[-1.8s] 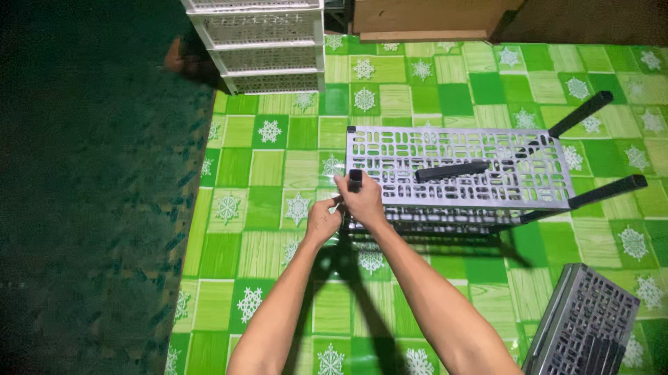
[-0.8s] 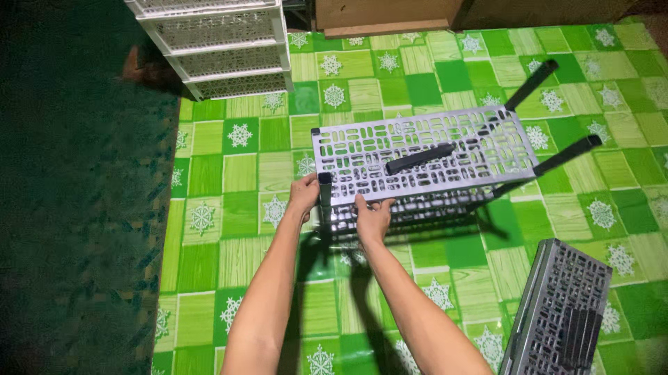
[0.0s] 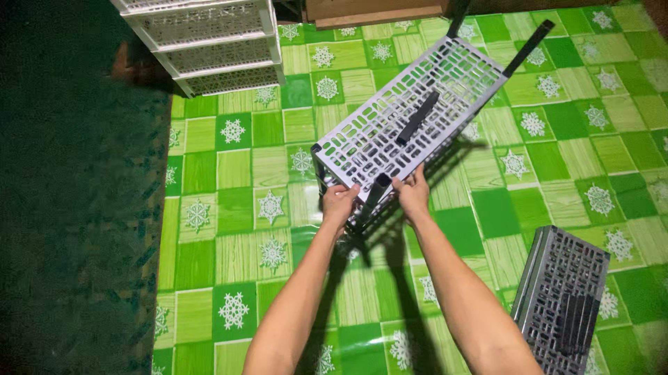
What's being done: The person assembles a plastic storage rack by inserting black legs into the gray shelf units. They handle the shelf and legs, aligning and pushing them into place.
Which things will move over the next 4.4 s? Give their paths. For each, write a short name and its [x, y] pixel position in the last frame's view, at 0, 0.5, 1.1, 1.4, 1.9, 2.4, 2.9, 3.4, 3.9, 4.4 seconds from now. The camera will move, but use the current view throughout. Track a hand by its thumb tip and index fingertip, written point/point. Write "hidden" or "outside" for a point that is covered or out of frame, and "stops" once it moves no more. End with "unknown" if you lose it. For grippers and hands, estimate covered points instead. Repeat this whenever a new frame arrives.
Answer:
gray perforated shelf rack: [411, 123] [414, 126] [410, 121] [398, 117] [402, 121] [409, 123] [410, 121] [412, 119] [411, 122] [403, 119]
black plastic leg: [417, 118] [417, 118] [417, 118] [417, 118] [417, 118] [417, 118] [417, 118] [430, 104] [415, 152] [406, 175]
left hand: [356, 187]/[349, 187] [327, 156]/[303, 143] [342, 169]/[319, 157] [351, 184]/[325, 178] [363, 190]/[348, 183] [365, 197]/[361, 196] [384, 201]/[372, 190] [388, 207]/[374, 174] [392, 213]/[376, 183] [389, 213]/[376, 185]
right hand: [394, 181]/[414, 159] [394, 198]/[407, 185] [382, 201]/[413, 182] [403, 198]/[405, 189] [428, 202]/[465, 198] [399, 200]/[407, 186] [423, 157]/[432, 148] [426, 134]/[441, 125] [440, 168]/[447, 166] [454, 170]/[454, 168]

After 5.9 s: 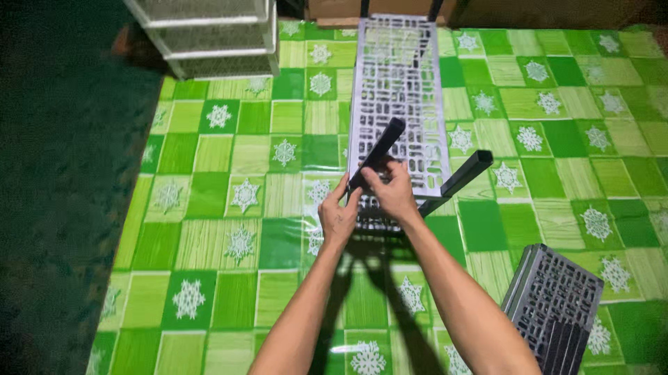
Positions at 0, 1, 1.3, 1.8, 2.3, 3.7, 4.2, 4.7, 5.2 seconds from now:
gray perforated shelf rack: [398, 109] [407, 117] [401, 117] [396, 117] stops
black plastic leg: [377, 155] [373, 166] [374, 165] [365, 168] [360, 175] stops
right hand: [365, 172]/[367, 168] [364, 183]/[365, 169] [365, 183]/[369, 170] [362, 190]/[367, 177] stops

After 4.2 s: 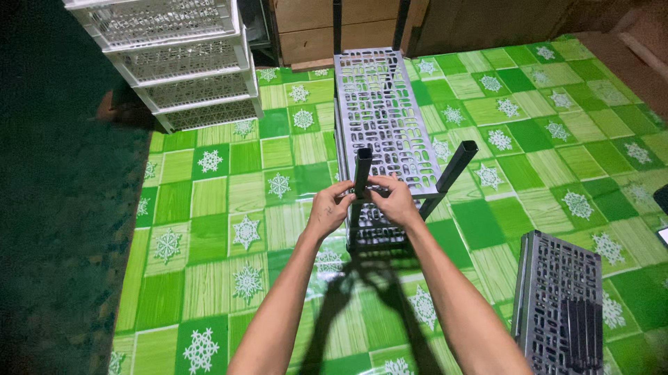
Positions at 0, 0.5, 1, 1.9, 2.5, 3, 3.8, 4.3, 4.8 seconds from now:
left hand: [352, 196]/[355, 183] [353, 195]/[354, 181] [352, 194]/[353, 183] [355, 177]/[355, 161] [355, 174]/[356, 162] [353, 191]/[353, 175] [358, 187]/[349, 172] [350, 161]/[349, 163] [355, 159]/[354, 165]
right hand: [367, 191]/[364, 180] [367, 192]/[364, 181] [368, 191]/[364, 179] [356, 197]/[363, 183] [356, 198]/[363, 186] [368, 191]/[362, 178] [376, 181]/[366, 171] [377, 157]/[375, 159] [376, 160]/[370, 163]

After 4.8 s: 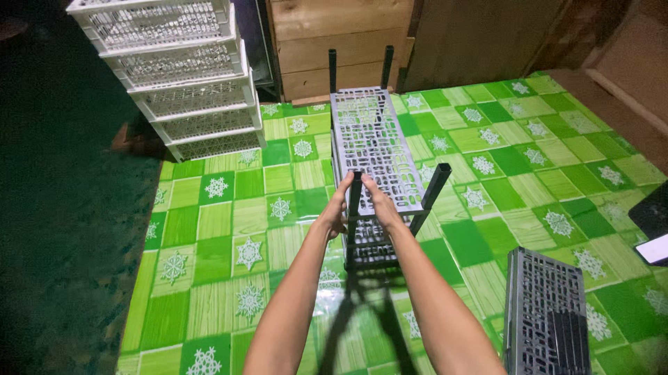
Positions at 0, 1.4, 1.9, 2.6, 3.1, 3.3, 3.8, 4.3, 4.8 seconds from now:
left hand: [348, 177]/[348, 185] [351, 180]/[350, 181] [349, 180]/[357, 182] [347, 178]/[348, 178] [347, 171]/[346, 180] [346, 171]/[348, 175] [339, 184]/[348, 188] [345, 216]/[348, 205] [345, 218]/[347, 210]
right hand: [367, 178]/[363, 183] [364, 181]/[362, 183] [361, 181]/[363, 193] [363, 175]/[358, 173] [360, 170]/[353, 182] [360, 171]/[353, 181] [358, 166]/[356, 181] [332, 139]/[357, 158] [328, 145]/[358, 161]

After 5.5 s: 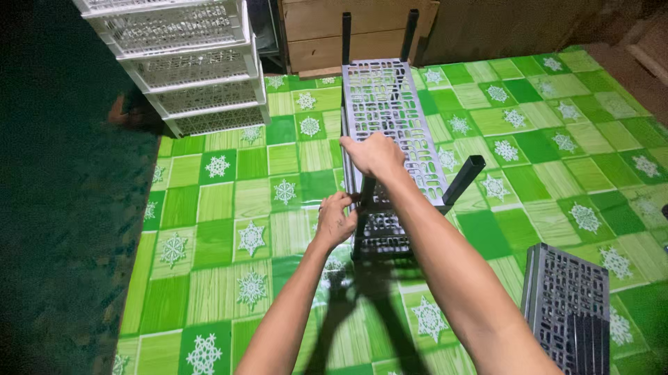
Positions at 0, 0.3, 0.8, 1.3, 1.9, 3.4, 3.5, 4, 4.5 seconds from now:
gray perforated shelf rack: [389, 133] [391, 130] [391, 134] [391, 134] [381, 138] stops
black plastic leg: [367, 187] [369, 184] [370, 182] [369, 181] [347, 183] [336, 186] stops
black plastic leg: [463, 180] [463, 180] [463, 180] [463, 180] [463, 180] [449, 185] stops
left hand: [354, 212]/[358, 199] [357, 210]/[359, 198] [361, 212]/[358, 194] [367, 214]/[360, 191] [353, 207]/[347, 187] [402, 189]/[392, 168] stops
right hand: [342, 140]/[372, 150] [351, 130]/[359, 140] [355, 155]/[361, 172] [356, 158]/[361, 177] [383, 189]/[387, 180] [428, 165]/[434, 174] stops

